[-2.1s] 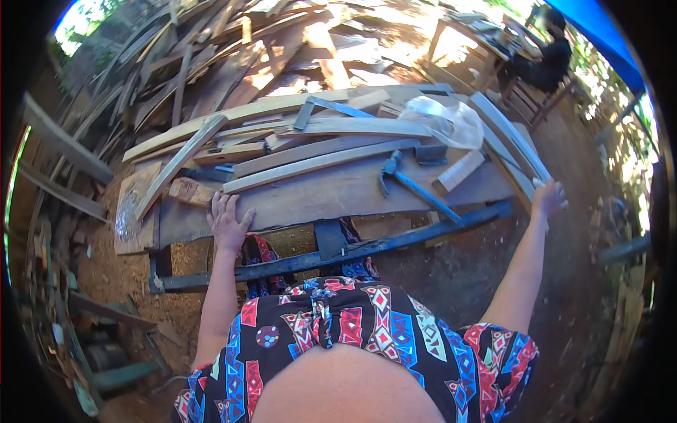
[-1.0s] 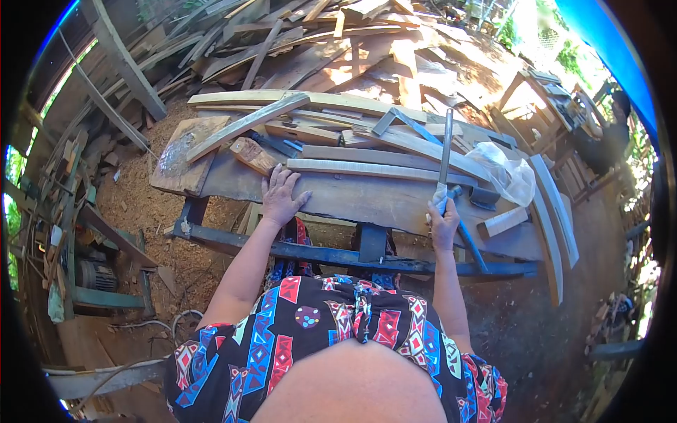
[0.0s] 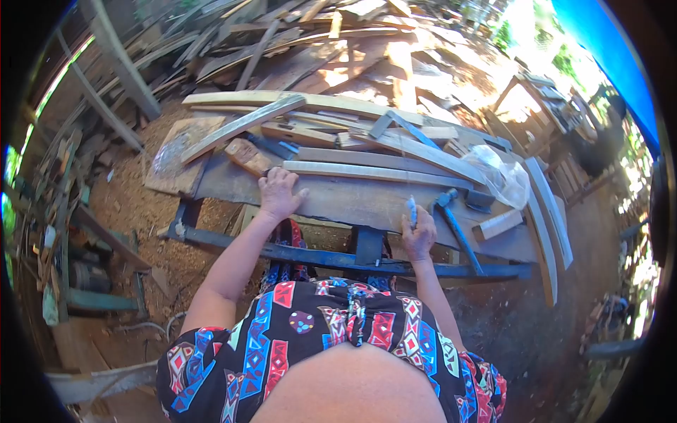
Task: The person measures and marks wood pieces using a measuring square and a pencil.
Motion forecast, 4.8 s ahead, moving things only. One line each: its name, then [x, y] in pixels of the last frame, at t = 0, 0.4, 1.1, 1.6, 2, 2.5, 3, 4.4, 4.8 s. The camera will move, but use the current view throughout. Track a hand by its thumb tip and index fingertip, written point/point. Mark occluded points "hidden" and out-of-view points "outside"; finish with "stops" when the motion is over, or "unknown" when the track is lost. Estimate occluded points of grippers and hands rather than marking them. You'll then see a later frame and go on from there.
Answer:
long metal file with wrapped handle: [409, 188] [427, 176] [393, 159] [387, 161] [397, 160] [408, 156] [424, 162] [438, 193] [548, 229]
long notched wooden board: hidden hidden [312, 117] [312, 117] [312, 117] [337, 120] [370, 119] [340, 116] [294, 131]
short pale wooden beam: [242, 126] [242, 126] [237, 125] [238, 133] [244, 142] stops
left hand: [307, 191]/[296, 176] [345, 138]/[350, 121] [266, 119]/[258, 107] [261, 133]/[265, 115] [283, 125]/[276, 117] [313, 121]/[317, 119] [313, 107]/[313, 99] [191, 11]/[191, 17] [95, 59]/[105, 62]
right hand: [406, 218]/[414, 207] [405, 220]/[413, 211] [404, 222]/[407, 211] [403, 221]/[406, 213] [403, 220]/[408, 212] [404, 223]/[409, 212] [404, 223]/[412, 213] [406, 221]/[414, 214] [495, 211]/[501, 206]

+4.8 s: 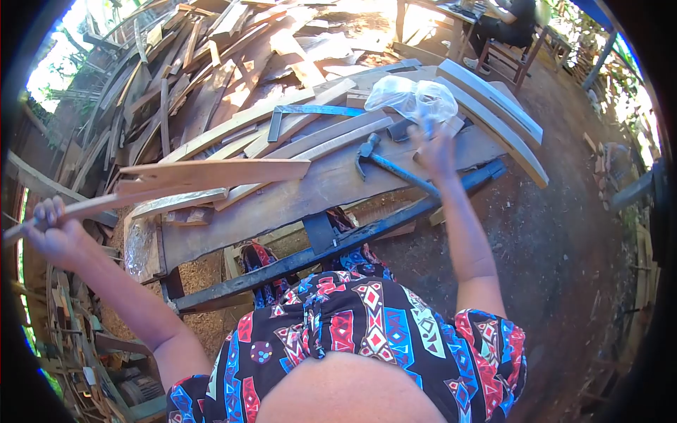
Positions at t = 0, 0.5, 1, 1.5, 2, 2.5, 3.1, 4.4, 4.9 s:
long metal file with wrapped handle: [424, 114] [446, 90] [432, 98] stops
long notched wooden board: [175, 182] [178, 196] [164, 209] [142, 280] [143, 290] [140, 293] [135, 280] hidden hidden
pair of long wooden slats: [323, 146] [323, 146] [323, 146] [291, 160] [291, 157] [264, 137] [243, 146] [209, 144] [209, 144]
left hand: [31, 222]/[38, 218] [32, 284]/[38, 264] [36, 290]/[51, 292] unknown
right hand: [411, 130]/[417, 122] [453, 115]/[461, 103] [409, 123]/[412, 102] [324, 151]/[302, 132] [323, 155]/[299, 136] [293, 130]/[268, 113] [267, 134]/[247, 119] unknown

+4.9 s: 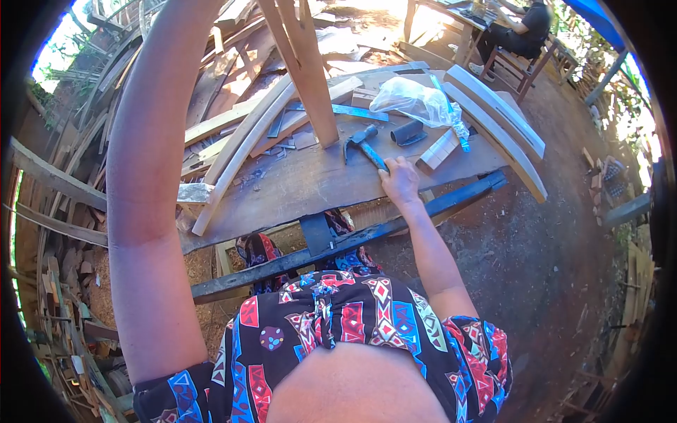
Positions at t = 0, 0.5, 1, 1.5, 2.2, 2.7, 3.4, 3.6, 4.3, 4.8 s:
long metal file with wrapped handle: [451, 110] [444, 96] [443, 102] [418, 34] [268, 53] [268, 55] [284, 109] [281, 110] [281, 105] [272, 87]

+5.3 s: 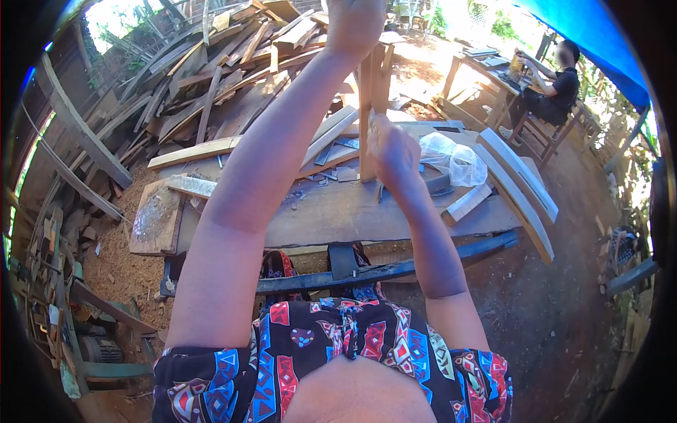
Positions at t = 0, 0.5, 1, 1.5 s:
long metal file with wrapped handle: [372, 108] [369, 144] [376, 140] [377, 115]
long notched wooden board: [371, 85] [354, 91] [363, 90] [369, 90]
right hand: [375, 135]/[379, 135] [378, 177]/[382, 171] [386, 179]/[388, 174] [379, 142]/[383, 139]

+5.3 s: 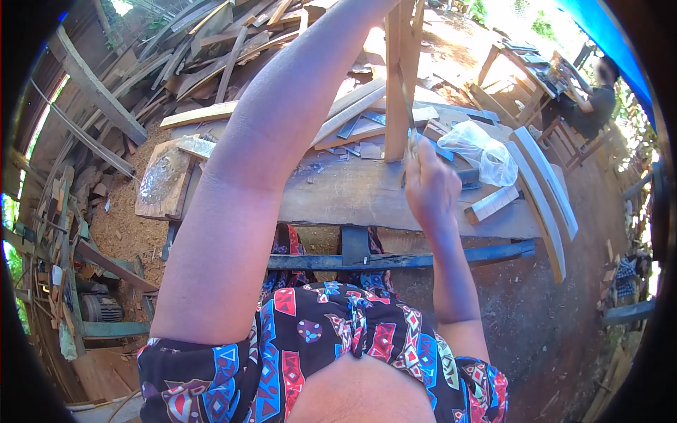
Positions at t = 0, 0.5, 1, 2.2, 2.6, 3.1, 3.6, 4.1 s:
long metal file with wrapped handle: hidden [413, 93] [413, 109] [418, 114] [414, 92] [407, 115] [414, 125] [413, 134]
long notched wooden board: hidden [414, 66] [403, 63] [416, 63] [418, 68] [400, 61] [407, 71] [411, 71]

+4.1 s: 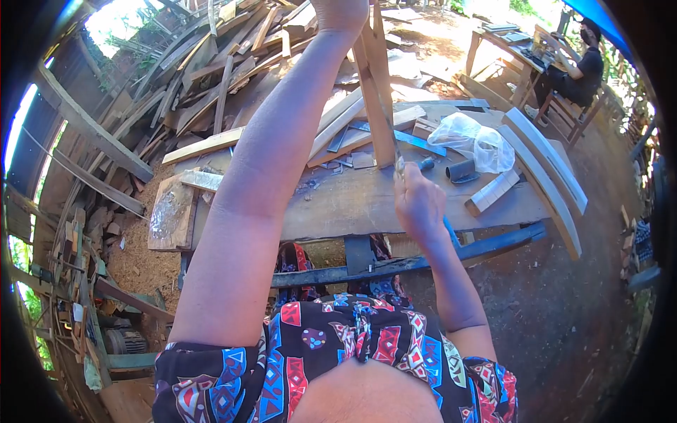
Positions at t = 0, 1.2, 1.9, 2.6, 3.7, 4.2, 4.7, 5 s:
long metal file with wrapped handle: [392, 137] [394, 125] [386, 111] [378, 101] [379, 111] [378, 115] [367, 90] [372, 116]
long notched wooden board: [374, 76] [378, 77] [367, 73] [358, 66] [360, 68] [367, 64] [361, 53] [351, 58]
right hand: [398, 170]/[407, 174] [400, 170]/[404, 171] [396, 156]/[402, 158] [388, 138]/[394, 142] [389, 157]/[394, 159] [389, 146]/[393, 148] [375, 116]/[380, 118] [385, 154]/[389, 156]

